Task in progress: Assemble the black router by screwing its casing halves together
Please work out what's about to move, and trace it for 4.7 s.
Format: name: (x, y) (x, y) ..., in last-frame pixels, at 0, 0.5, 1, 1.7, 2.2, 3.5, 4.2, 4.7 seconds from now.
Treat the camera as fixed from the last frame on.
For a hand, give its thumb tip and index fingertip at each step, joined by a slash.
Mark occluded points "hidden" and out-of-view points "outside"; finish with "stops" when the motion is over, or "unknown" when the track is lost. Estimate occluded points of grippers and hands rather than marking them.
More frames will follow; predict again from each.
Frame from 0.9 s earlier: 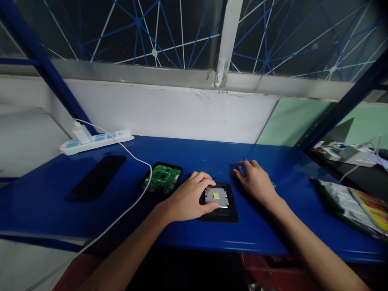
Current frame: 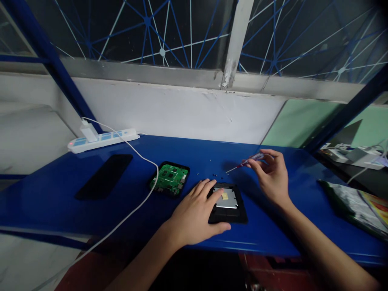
screwdriver with clear purple and red handle: (246, 163) (240, 167) (244, 168) stops
left hand: (228, 229)/(224, 192) (227, 226)/(227, 196) (235, 213)/(226, 195) (234, 209)/(230, 191) (234, 212)/(233, 193) (235, 212)/(234, 190) (234, 212)/(234, 195) (235, 212)/(233, 195)
right hand: (251, 160)/(260, 151) (243, 165)/(252, 155) (249, 159)/(254, 152) (244, 162)/(247, 156) stops

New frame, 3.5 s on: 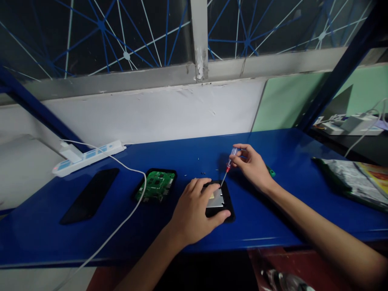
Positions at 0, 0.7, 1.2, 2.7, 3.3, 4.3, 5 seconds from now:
screwdriver with clear purple and red handle: (229, 166) (230, 165) (229, 165) (225, 169) (217, 168) stops
left hand: (225, 211)/(221, 188) (224, 211)/(221, 193) (224, 210)/(221, 193) (226, 211)/(219, 192) (227, 211)/(218, 188) (225, 215)/(216, 186) (219, 229)/(214, 189)
right hand: (230, 155)/(233, 148) (231, 155)/(234, 147) (230, 155)/(234, 147) (229, 168)/(227, 150) (216, 163)/(214, 149) (224, 162)/(214, 145) (216, 168)/(212, 150)

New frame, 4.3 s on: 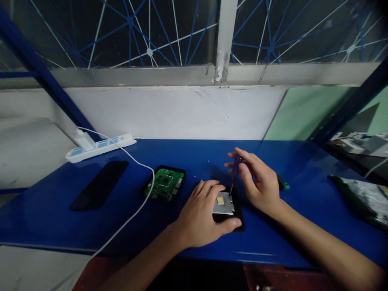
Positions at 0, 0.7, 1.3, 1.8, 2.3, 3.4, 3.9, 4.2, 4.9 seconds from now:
left hand: (236, 223)/(228, 191) (227, 237)/(225, 194) (226, 233)/(222, 192) (226, 233)/(222, 193) (228, 234)/(222, 193) (228, 233)/(223, 193) stops
right hand: (241, 168)/(234, 149) (232, 173)/(232, 154) (242, 168)/(234, 149) (244, 166)/(235, 149) (245, 167)/(234, 149) (238, 166)/(233, 156) (233, 170)/(231, 156) (240, 167)/(235, 148) (236, 169)/(233, 148)

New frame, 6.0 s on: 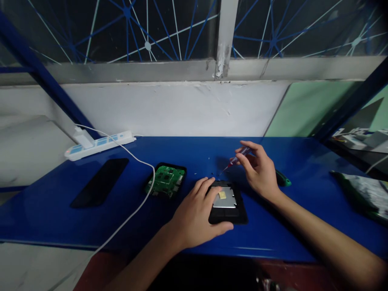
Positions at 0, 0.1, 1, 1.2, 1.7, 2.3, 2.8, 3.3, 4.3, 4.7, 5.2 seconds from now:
screwdriver with clear purple and red handle: (235, 160) (235, 160) (249, 177) (250, 180) (249, 181) (250, 181) (250, 181) (249, 181) (249, 183) (248, 185) (246, 186)
left hand: (229, 229)/(223, 192) (229, 229)/(223, 191) (233, 235)/(226, 195) (233, 234)/(227, 195) (231, 233)/(226, 196) (233, 237)/(230, 201) (234, 238)/(235, 207) (234, 238)/(235, 207) (237, 236)/(236, 208) (236, 236)/(235, 208) (233, 228)/(226, 191)
right hand: (239, 155)/(240, 144) (241, 154)/(243, 142) (255, 163)/(256, 151) (254, 165)/(254, 153) (254, 167)/(252, 156) (253, 166)/(252, 156) (253, 165)/(252, 156) (253, 166)/(253, 155) (254, 171)/(255, 157) (256, 175)/(257, 160) (254, 182)/(257, 158)

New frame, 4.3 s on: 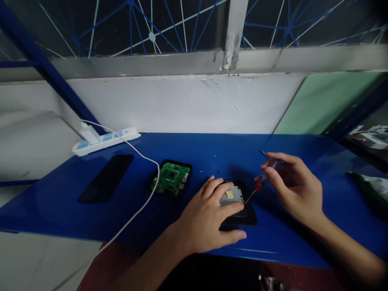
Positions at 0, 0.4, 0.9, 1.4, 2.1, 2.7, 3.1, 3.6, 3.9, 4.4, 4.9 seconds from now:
screwdriver with clear purple and red handle: (260, 183) (260, 184) (258, 186) (248, 189) (254, 186) stops
left hand: (245, 237)/(244, 207) (244, 236)/(244, 208) (241, 229)/(234, 190) (241, 231)/(230, 184) stops
right hand: (265, 170)/(267, 155) (268, 174)/(270, 159) (266, 182)/(271, 156) (254, 181)/(252, 161) (254, 189)/(256, 168) (260, 181)/(260, 156) (266, 181)/(257, 158) (258, 186)/(250, 164) (267, 182)/(258, 156) (263, 181)/(253, 162) (268, 182)/(256, 157)

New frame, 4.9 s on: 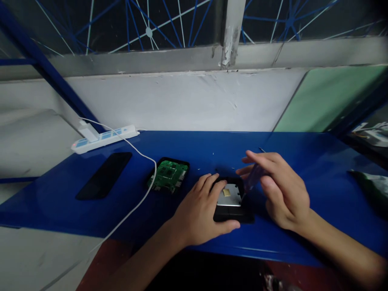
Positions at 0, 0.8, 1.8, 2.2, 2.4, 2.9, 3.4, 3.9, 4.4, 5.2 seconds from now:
screwdriver with clear purple and red handle: (249, 183) (247, 180) (252, 187) (249, 185) (251, 189) (248, 187) (249, 189) (254, 182) (238, 161) (237, 163)
left hand: (238, 227)/(227, 185) (236, 227)/(227, 185) (236, 227)/(226, 184) (236, 227)/(226, 184) (237, 227)/(226, 184) (237, 227)/(226, 185) (237, 226)/(228, 185) (234, 226)/(226, 185) (222, 215)/(212, 185) (225, 224)/(213, 186)
right hand: (263, 180)/(251, 154) (251, 178)/(256, 150) (248, 189)/(249, 168) (247, 185)/(252, 160) (247, 191)/(246, 171) (252, 184)/(251, 164) (249, 183)/(250, 170) (257, 176)/(258, 158) (245, 158)/(250, 151) (250, 156)/(257, 150)

